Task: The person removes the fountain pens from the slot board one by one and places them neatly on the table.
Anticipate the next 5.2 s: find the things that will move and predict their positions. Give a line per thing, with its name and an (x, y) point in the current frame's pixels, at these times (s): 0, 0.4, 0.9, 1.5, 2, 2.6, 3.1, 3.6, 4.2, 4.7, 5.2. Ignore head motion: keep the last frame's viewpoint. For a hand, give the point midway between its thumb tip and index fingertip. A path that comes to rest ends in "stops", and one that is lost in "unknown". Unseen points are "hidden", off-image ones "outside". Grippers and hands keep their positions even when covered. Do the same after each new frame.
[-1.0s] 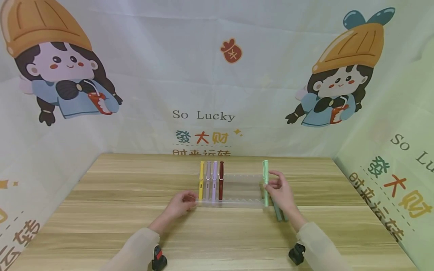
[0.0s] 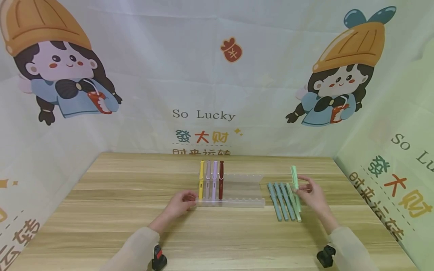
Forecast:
mint green fountain pen: (296, 189) (301, 196) (301, 201) stops
right hand: (286, 180) (290, 186) (289, 191) (288, 193) (287, 192) (283, 185) (267, 185) (248, 182) (230, 178) (222, 179) (217, 176)

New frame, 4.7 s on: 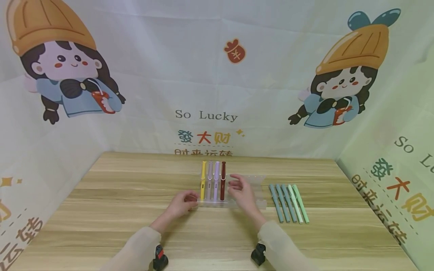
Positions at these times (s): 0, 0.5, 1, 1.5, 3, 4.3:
dark red fountain pen: (223, 181) (223, 181) (223, 180) (223, 180) (257, 179) (297, 188)
right hand: (224, 179) (219, 177) (219, 176) (219, 175) (250, 171) (286, 180)

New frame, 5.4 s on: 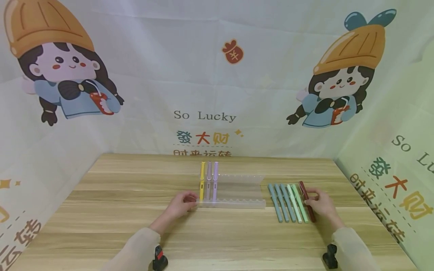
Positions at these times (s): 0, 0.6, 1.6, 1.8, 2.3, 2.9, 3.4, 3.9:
right hand: (295, 192) (295, 194) (288, 186) (280, 186) (266, 186) (251, 186) (238, 183) (225, 182)

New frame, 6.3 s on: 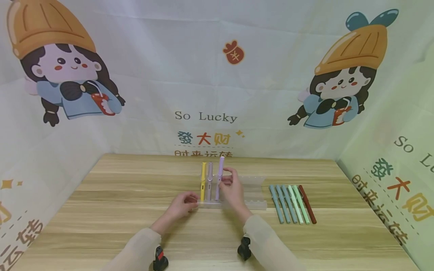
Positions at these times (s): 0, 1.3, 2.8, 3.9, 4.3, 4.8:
light lavender fountain pen: (220, 178) (248, 180) (292, 186) (316, 198) (317, 202) (316, 204)
right hand: (217, 173) (243, 173) (283, 179) (305, 190) (305, 193) (303, 195)

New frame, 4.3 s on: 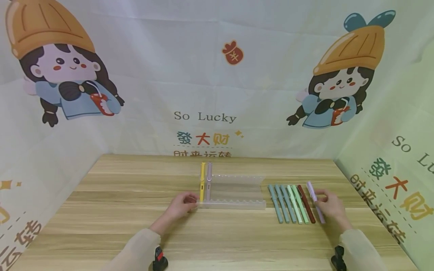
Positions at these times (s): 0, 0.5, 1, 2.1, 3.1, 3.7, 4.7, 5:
right hand: (304, 193) (302, 195) (299, 194) (281, 187) (252, 187) (233, 182) (214, 179) (210, 178)

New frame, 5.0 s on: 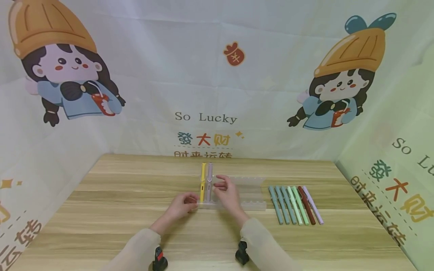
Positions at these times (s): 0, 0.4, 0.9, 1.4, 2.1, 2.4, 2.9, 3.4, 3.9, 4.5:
grayish mauve fountain pen: (210, 183) (210, 183) (209, 183) (211, 180) (221, 181) (229, 185) (240, 187) (251, 189) (266, 193) (289, 198)
right hand: (210, 179) (208, 178) (207, 178) (208, 174) (218, 175) (224, 177) (234, 179) (243, 181) (258, 184) (278, 187)

